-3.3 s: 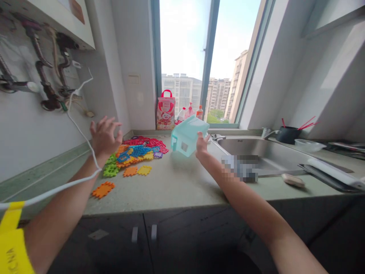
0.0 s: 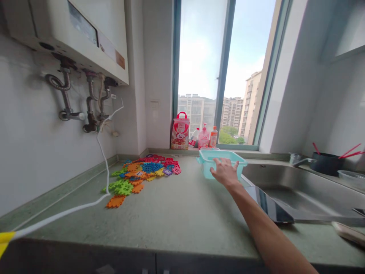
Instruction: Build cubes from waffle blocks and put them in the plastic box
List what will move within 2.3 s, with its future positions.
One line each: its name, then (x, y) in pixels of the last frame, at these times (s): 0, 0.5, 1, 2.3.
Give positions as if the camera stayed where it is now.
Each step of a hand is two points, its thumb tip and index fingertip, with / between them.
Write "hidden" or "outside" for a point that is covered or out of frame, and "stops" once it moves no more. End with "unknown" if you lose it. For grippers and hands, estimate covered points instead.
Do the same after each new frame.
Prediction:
right hand: (210, 167)/(211, 160) (198, 169)/(197, 159) (184, 180)/(184, 163) (180, 181)/(176, 176)

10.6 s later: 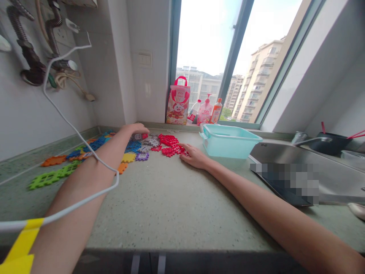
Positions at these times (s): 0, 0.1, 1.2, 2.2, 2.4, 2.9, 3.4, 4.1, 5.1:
bunch of red waffle blocks: (171, 145) (171, 145) (171, 145) (171, 145) (171, 145) (171, 145) (171, 145) (177, 148) (180, 163)
left hand: (148, 136)/(145, 134) (147, 136)/(146, 134) (155, 143)/(157, 140) (155, 135)/(152, 131) (165, 137)/(160, 135) (153, 157)/(147, 153) (162, 151)/(163, 143) (165, 150)/(175, 143) (179, 142)/(181, 141)
right hand: (181, 155)/(177, 144) (181, 155)/(177, 144) (181, 156)/(175, 145) (179, 156)/(176, 144) (179, 156)/(176, 144) (180, 155)/(176, 143) (180, 155)/(176, 144) (182, 148)/(181, 142) (183, 148)/(180, 148)

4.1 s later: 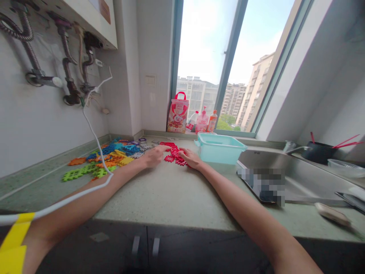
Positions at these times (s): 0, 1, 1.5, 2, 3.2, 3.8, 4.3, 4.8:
bunch of red waffle blocks: (173, 154) (175, 167) (175, 167) (180, 170) stops
left hand: (165, 155)/(173, 150) (177, 149)/(179, 148) (174, 150)/(171, 154) unknown
right hand: (179, 154)/(178, 149) (180, 154)/(178, 154) (181, 153)/(180, 159) (188, 159)/(183, 156) (188, 157)/(185, 156) (189, 173)/(183, 167) stops

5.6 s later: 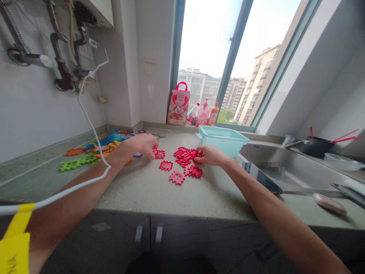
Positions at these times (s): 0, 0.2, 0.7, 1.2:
left hand: (152, 157)/(153, 154) (156, 158)/(156, 157) (165, 157)/(164, 155) (166, 147)/(161, 148)
right hand: (195, 158)/(197, 156) (195, 161)/(197, 157) (199, 158)/(197, 156) (203, 158)/(198, 157)

